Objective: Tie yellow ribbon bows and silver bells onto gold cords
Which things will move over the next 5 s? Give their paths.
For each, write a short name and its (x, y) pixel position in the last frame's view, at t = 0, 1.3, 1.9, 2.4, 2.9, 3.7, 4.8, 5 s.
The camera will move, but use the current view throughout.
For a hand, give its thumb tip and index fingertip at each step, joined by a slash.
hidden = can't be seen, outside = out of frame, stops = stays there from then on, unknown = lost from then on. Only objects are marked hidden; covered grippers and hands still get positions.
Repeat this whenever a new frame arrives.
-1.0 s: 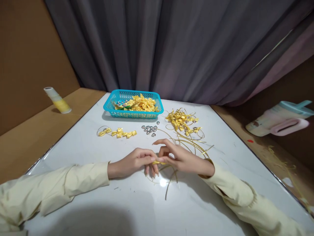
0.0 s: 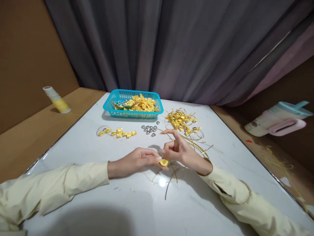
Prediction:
yellow ribbon bow with gold cord: (163, 162) (164, 160) (163, 164) (163, 166) (163, 163) (161, 166) (155, 167) (155, 169)
pink thread snips: hidden hidden (195, 166) (195, 166) (195, 166) (195, 166) (189, 161) (194, 164)
left hand: (161, 160)/(164, 166) (161, 158)/(161, 164) (162, 163)/(158, 167) (162, 165)/(158, 169) (161, 160)/(161, 168) (159, 163)/(162, 161) (159, 158)/(160, 167) (159, 159)/(159, 168)
right hand: (162, 150)/(162, 136) (157, 150)/(168, 161) (210, 109)/(202, 117) (232, 109)/(227, 114) (230, 110)/(222, 113) (221, 116)/(221, 117) (197, 166)/(195, 169) (208, 169)/(203, 172)

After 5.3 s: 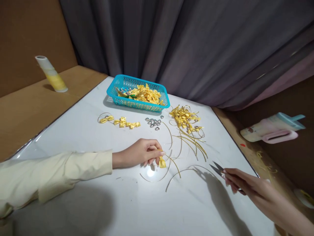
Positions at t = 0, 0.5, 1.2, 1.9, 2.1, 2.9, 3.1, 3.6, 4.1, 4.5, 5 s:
yellow ribbon bow with gold cord: (162, 162) (165, 164) (168, 177) (164, 175) (163, 174) (162, 174) stops
pink thread snips: (227, 177) (214, 182) (185, 175) (180, 172) (179, 171) (177, 172) (177, 173) (176, 173) (175, 172) (175, 173) (178, 172)
left hand: (167, 154)/(160, 157) (164, 157)/(162, 158) (171, 163)/(166, 169) (172, 158)/(174, 158) (172, 156)/(174, 158) (170, 156)/(174, 158) (170, 158)/(174, 160) (172, 160)/(173, 161) (171, 161)/(173, 163) stops
right hand: (229, 175)/(223, 177) (208, 186)/(207, 184) (178, 181)/(174, 174) (175, 178)/(175, 171) (174, 177)/(173, 170) (175, 177)/(174, 173) (175, 178)/(172, 172) (172, 179)/(172, 175) (171, 176)/(171, 175) (172, 178)/(171, 175) (176, 176)/(175, 175)

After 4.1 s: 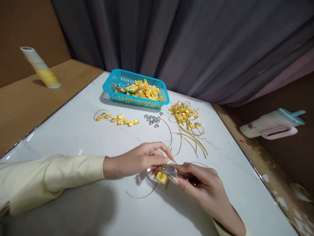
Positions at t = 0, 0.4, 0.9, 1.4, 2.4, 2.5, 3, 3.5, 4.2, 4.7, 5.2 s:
pink thread snips: (177, 173) (176, 173) (179, 172) (178, 174) (184, 172) (182, 174) (178, 176) (189, 174) (178, 175) stops
right hand: (172, 176)/(171, 174) (172, 177)/(172, 174) (177, 175)/(175, 174) (174, 179)/(172, 174) (178, 177)/(178, 174) (177, 179)/(176, 174) (173, 179)/(172, 176) (184, 177)/(183, 175) (172, 179)/(169, 174) stops

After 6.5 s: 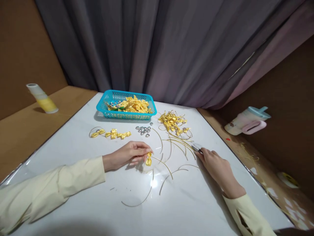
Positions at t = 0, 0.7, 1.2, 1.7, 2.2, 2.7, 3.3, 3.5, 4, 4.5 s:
yellow ribbon bow with gold cord: (149, 159) (153, 156) (153, 159) (152, 153) (153, 154) (152, 155) (152, 158) (152, 158) (150, 151) (153, 145)
pink thread snips: (199, 150) (206, 157) stops
gold cord piece: hidden hidden hidden hidden (167, 156) (165, 158) (187, 145) (194, 144) hidden hidden
left hand: (151, 150)/(151, 155) (147, 154)/(147, 157) (152, 157)/(147, 164) (151, 149)/(145, 159) (152, 154)/(151, 158) (150, 153)/(150, 158) (151, 154)/(149, 159) (151, 155)/(149, 160) (149, 147)/(149, 154) (150, 144)/(155, 139)
right hand: (197, 154)/(202, 157) (150, 159)/(149, 154) (149, 163)/(151, 159) (162, 150)/(161, 152) (172, 139)/(170, 142) (179, 139)/(178, 127) (208, 123)/(206, 118) (213, 122)/(214, 119) (211, 110)/(213, 108) (159, 151)/(154, 151)

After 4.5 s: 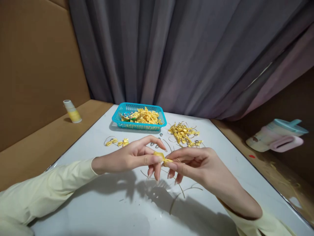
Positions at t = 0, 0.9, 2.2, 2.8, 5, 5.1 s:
yellow ribbon bow with gold cord: (162, 158) (159, 158) (160, 153) (159, 157) (161, 166) (162, 173)
left hand: (160, 157)/(164, 152) (159, 156)/(159, 165) (162, 164)/(163, 175) (156, 152)/(154, 147) (160, 160)/(155, 165) (162, 167)/(157, 171)
right hand: (168, 165)/(164, 164) (174, 173)/(159, 165) (165, 159)/(163, 157) (165, 162)/(162, 162) (249, 112)/(240, 112) (238, 113)/(233, 114)

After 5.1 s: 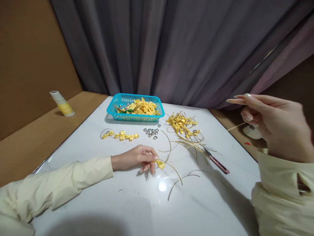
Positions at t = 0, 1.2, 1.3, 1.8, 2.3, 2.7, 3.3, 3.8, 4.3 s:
yellow ribbon bow with gold cord: (160, 164) (161, 175) stops
gold cord piece: (237, 127) (168, 147) (168, 147) (169, 146) (168, 146) (168, 147) (169, 147) (165, 145) (189, 109)
silver bell: hidden hidden hidden hidden hidden hidden (147, 133) (148, 123) (194, 72)
left hand: (160, 157)/(155, 162) (154, 175)/(152, 178) stops
right hand: (243, 98)/(237, 99) (164, 134)/(163, 140) (164, 134)/(163, 140) (163, 131)/(162, 135) (159, 131)/(158, 136) (155, 133)/(152, 137) (149, 135)/(146, 137) (147, 124)/(146, 126) (190, 72)/(197, 72)

